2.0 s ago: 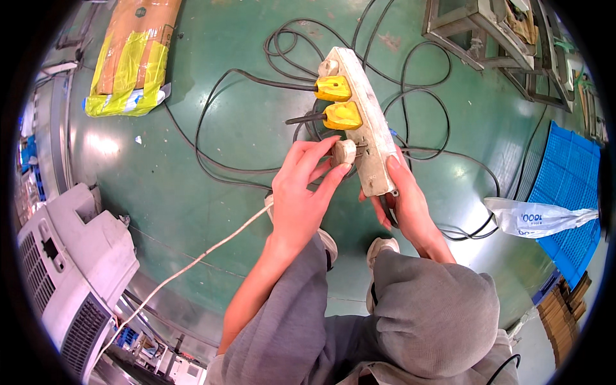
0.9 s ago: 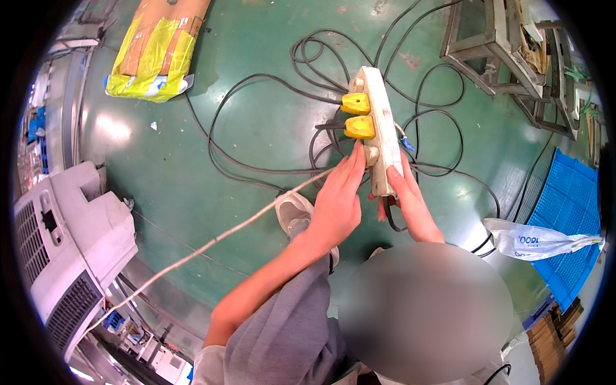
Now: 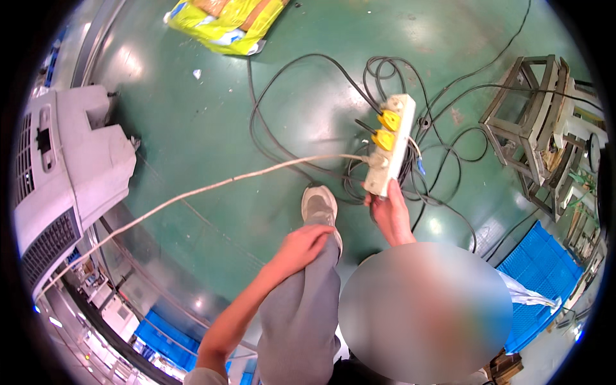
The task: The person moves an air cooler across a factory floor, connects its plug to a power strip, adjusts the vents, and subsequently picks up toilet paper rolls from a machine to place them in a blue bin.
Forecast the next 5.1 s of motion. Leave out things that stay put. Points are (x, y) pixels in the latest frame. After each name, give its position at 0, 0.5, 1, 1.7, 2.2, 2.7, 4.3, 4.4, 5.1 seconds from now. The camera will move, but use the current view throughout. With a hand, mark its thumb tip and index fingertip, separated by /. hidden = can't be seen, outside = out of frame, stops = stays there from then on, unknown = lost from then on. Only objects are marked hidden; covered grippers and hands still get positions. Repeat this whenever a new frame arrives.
white power strip: (391, 144) (345, 142) (345, 142) (345, 142) (345, 142) (345, 142) hidden hidden hidden
beige plug with cord: (378, 162) (338, 145) (338, 145) hidden hidden hidden hidden hidden hidden
white air cooler: (67, 173) (67, 173) (67, 173) (67, 173) (53, 109) hidden hidden hidden hidden
left hand: (325, 238)/(330, 230) (285, 354)/(288, 350) (293, 382)/(295, 373) (62, 333)/(61, 323) unknown
right hand: (395, 180)/(377, 173) (342, 219)/(340, 199) (415, 328)/(415, 324) unknown

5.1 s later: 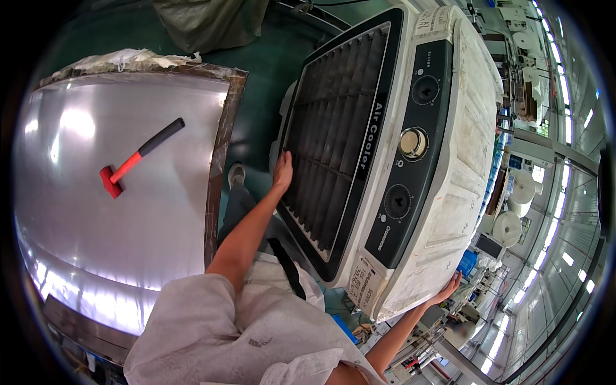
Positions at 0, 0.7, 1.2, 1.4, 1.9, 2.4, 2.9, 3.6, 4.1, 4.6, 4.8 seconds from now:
white air cooler: (399, 161) (396, 159) (396, 160) (396, 159) (393, 158) (394, 156) (396, 160) (398, 166) (386, 142) (364, 126) (364, 126)
left hand: (288, 151)/(285, 151) (339, 147)/(327, 149) (344, 143)/(331, 146) (353, 143)/(341, 148) (347, 150)/(341, 152) (350, 141)/(342, 146) (346, 123)/(339, 127) (326, 99)/(318, 115) (274, 175)/(281, 144) (369, 325)/(359, 314) (342, 324)/(341, 324)
right hand: (450, 285)/(455, 271) (451, 284)/(455, 270) (452, 283)/(456, 270) (452, 283)/(456, 270) (452, 283)/(458, 272) (450, 285)/(457, 276) (442, 295)/(449, 284) (431, 287)/(438, 279) (426, 274)/(436, 268) (381, 285)/(392, 280) (339, 291)/(336, 290)

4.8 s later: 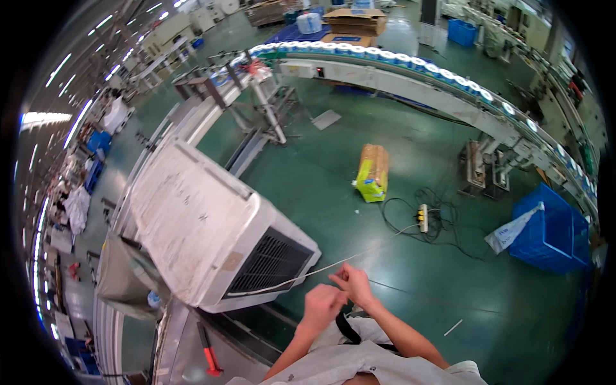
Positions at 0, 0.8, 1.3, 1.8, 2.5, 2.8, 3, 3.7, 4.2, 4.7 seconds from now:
blue-wrapped toilet paper roll: hidden hidden (223, 76) (223, 76) (223, 76) (223, 76) (223, 76) (223, 76) (217, 81) (214, 91)
left hand: (343, 296)/(341, 298) (345, 242)/(344, 242) (323, 202)/(332, 211) (262, 152)/(264, 152) (190, 108)/(190, 108) (199, 108)/(200, 109) (202, 106)/(203, 107) (197, 108)/(198, 109) (200, 112)/(200, 112) (191, 109)/(193, 109)
right hand: (332, 276)/(340, 276) (449, 269)/(451, 276) (366, 170)/(366, 170) (340, 150)/(338, 151) (233, 83)/(232, 84) (222, 82)/(221, 83) (218, 90)/(215, 86) (224, 96)/(222, 90) (216, 91)/(214, 86) (217, 94)/(212, 92)

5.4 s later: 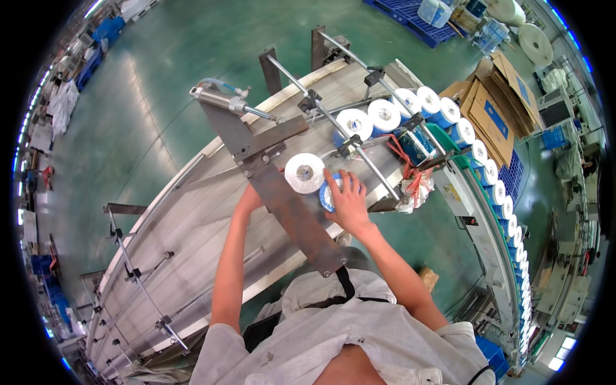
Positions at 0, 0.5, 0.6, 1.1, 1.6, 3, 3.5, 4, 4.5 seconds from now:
blue-wrapped toilet paper roll: (333, 194) (346, 200) (346, 200) (346, 200) (346, 200) (337, 201) (333, 184) (405, 282) (470, 313)
blue-wrapped toilet paper roll: (304, 173) (305, 175) (307, 173) (321, 185) (322, 187) (267, 196) (338, 214) (419, 274) (441, 276)
left hand: (283, 185)/(282, 171) (275, 191)/(279, 184) (275, 195)/(281, 189) (263, 182)/(263, 172) (277, 180)/(280, 169) (208, 213)/(219, 183) (331, 240)/(329, 199) (411, 279)/(408, 245) (437, 282)/(429, 253)
right hand: (327, 212)/(330, 172) (315, 206)/(307, 161) (316, 205)/(301, 161) (321, 205)/(317, 167) (324, 209)/(320, 172) (326, 218)/(343, 178) (317, 211)/(321, 177) (397, 287)/(413, 273) (463, 326)/(473, 309)

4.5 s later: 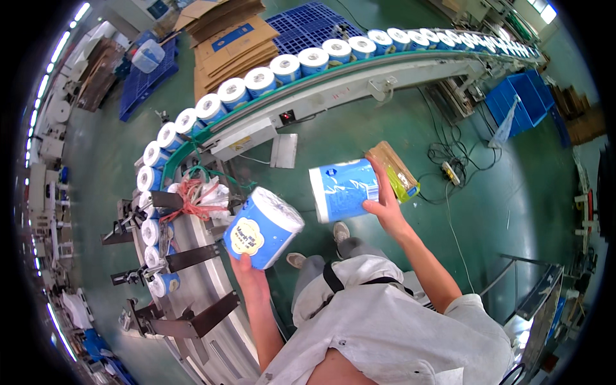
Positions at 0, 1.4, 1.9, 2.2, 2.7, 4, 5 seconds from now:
blue-wrapped toilet paper roll: (344, 191) (368, 239) (310, 271) (295, 295) (248, 324) (254, 301) (311, 282)
blue-wrapped toilet paper roll: (263, 228) (317, 207) (302, 315) (319, 331) (286, 350) (275, 348) (271, 301)
blue-wrapped toilet paper roll: (164, 284) (164, 284) (164, 284) (164, 284) (163, 271) (239, 264) (305, 234)
left hand: (243, 253)/(234, 234) (303, 209)/(291, 198) (318, 265)/(308, 241) (302, 301)/(279, 282) (264, 328)/(242, 311) (260, 319)/(248, 292) (304, 273)/(302, 250)
right hand: (364, 203)/(370, 160) (375, 234)/(374, 227) (316, 325)/(281, 311) (205, 292)/(192, 284) (175, 278)/(151, 265) (244, 268)/(238, 238) (312, 257)/(336, 213)

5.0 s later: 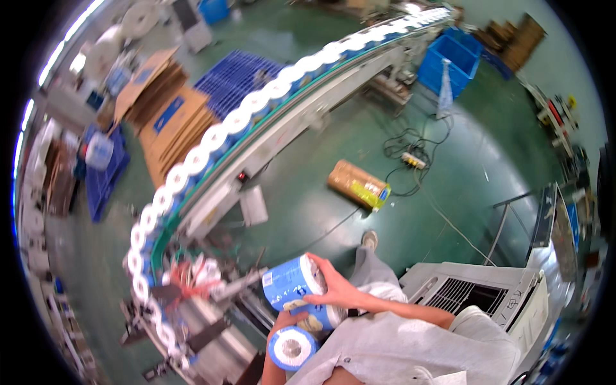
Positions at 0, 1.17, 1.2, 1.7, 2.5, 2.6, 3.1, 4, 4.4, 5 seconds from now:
blue-wrapped toilet paper roll: (320, 319) (473, 165) (472, 162) (497, 153) (527, 135) (527, 132) (545, 129) (566, 151) (572, 160) (579, 182)
blue-wrapped toilet paper roll: (293, 348) (455, 151) (455, 147) hidden hidden hidden (540, 115) (562, 144) (571, 146) (579, 171)
blue-wrapped toilet paper roll: (293, 282) (499, 174) (501, 179) (524, 168) (545, 147) (542, 149) (547, 146) (564, 165) (558, 202) (570, 218)
left hand: (309, 314)/(300, 294) (472, 158)/(466, 157) (473, 156)/(467, 155) (508, 150)/(504, 153) (530, 133)/(527, 138) (529, 127)/(528, 132) (547, 127)/(544, 132) (567, 149)/(564, 150) (573, 158)/(571, 162) (580, 181)/(578, 184)
right hand: (307, 299)/(311, 253) (496, 179)/(506, 190) (499, 183)/(509, 193) (520, 167)/(525, 184) (540, 145)/(547, 158) (538, 147)/(545, 160) (546, 146)/(550, 155) (563, 167)/(568, 168) (558, 198)/(559, 211) (569, 215)/(571, 225)

